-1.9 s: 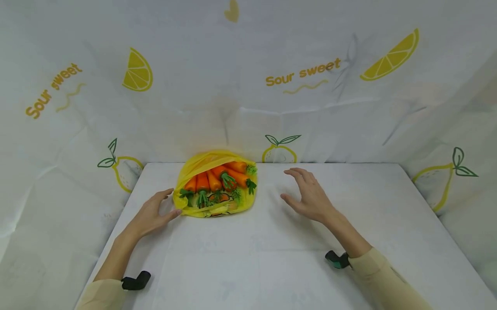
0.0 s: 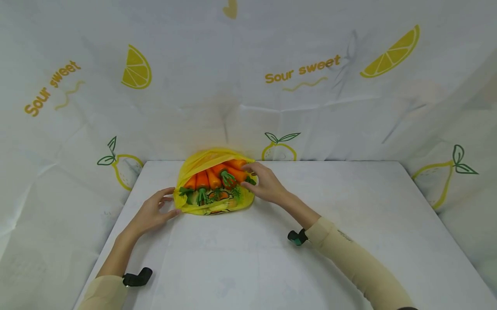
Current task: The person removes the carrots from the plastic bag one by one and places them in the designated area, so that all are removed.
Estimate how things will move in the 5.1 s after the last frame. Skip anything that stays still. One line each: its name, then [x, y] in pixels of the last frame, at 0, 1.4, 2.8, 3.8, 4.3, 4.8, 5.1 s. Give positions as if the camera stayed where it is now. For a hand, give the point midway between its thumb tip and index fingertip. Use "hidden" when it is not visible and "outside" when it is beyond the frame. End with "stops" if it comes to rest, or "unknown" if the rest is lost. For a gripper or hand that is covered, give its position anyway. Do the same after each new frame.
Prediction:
orange carrot with broad green leaves: [239, 175] [238, 175] [245, 175] [263, 168] [279, 167] [282, 171] [283, 172]
right hand: [247, 177] [246, 178] [255, 178] [276, 173] [291, 172] [296, 175] [297, 176]

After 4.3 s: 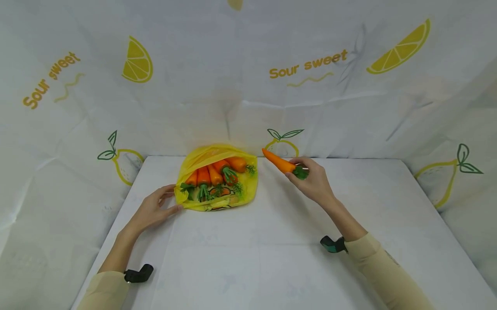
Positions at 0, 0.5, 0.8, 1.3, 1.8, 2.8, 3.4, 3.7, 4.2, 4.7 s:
right hand: [294, 169] [299, 173] [299, 174] [301, 175] [300, 178] [300, 171] [287, 167] [280, 166] [266, 163] [252, 162]

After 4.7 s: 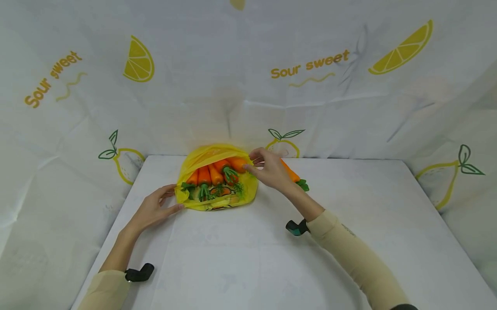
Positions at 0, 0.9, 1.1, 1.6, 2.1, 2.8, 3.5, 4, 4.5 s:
red-orange carrot with green stalks: [222, 165] [222, 165] [222, 165] [221, 164] [221, 163] [222, 164] [225, 167] [225, 170] [229, 174]
right hand: [252, 162] [233, 165] [231, 165] [227, 166] [227, 166] [230, 167] [234, 171] [238, 176] [245, 180]

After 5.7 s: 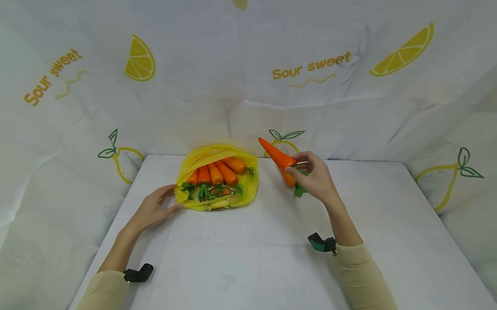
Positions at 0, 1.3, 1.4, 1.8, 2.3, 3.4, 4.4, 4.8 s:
red-orange carrot with green stalks: [280, 157] [297, 169] [297, 169] [294, 172] stops
right hand: [296, 165] [312, 174] [311, 175] [309, 178] [305, 180] [299, 170] [265, 162] [255, 163]

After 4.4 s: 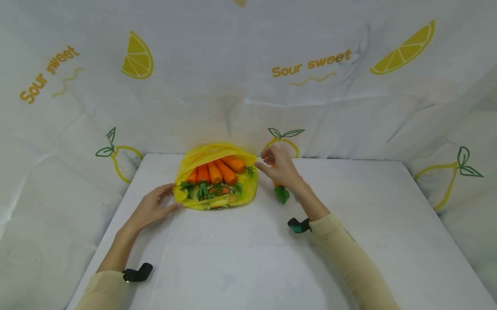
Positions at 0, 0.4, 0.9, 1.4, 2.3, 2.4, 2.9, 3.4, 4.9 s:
orange carrot with feathery leaves: [235, 163] [235, 163] [235, 163] [235, 162] [235, 163] [235, 164] [234, 166] [232, 172] [293, 162]
right hand: [264, 161] [254, 162] [246, 161] [243, 163] [243, 166] [243, 166] [245, 168] [247, 174] [309, 166]

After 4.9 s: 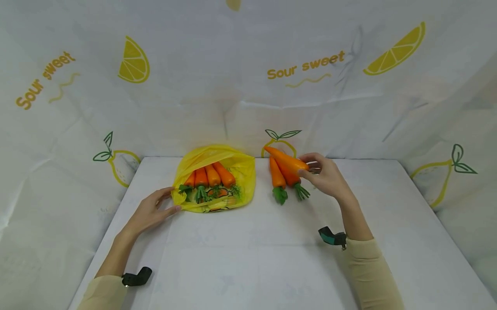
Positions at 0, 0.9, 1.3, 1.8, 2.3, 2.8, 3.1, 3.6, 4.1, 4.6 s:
orange carrot with feathery leaves: [290, 163] [306, 168] [305, 171] stops
right hand: [306, 166] [320, 171] [319, 174] [317, 176] [317, 172] [312, 167] [305, 166] [287, 164] [267, 167] [250, 170]

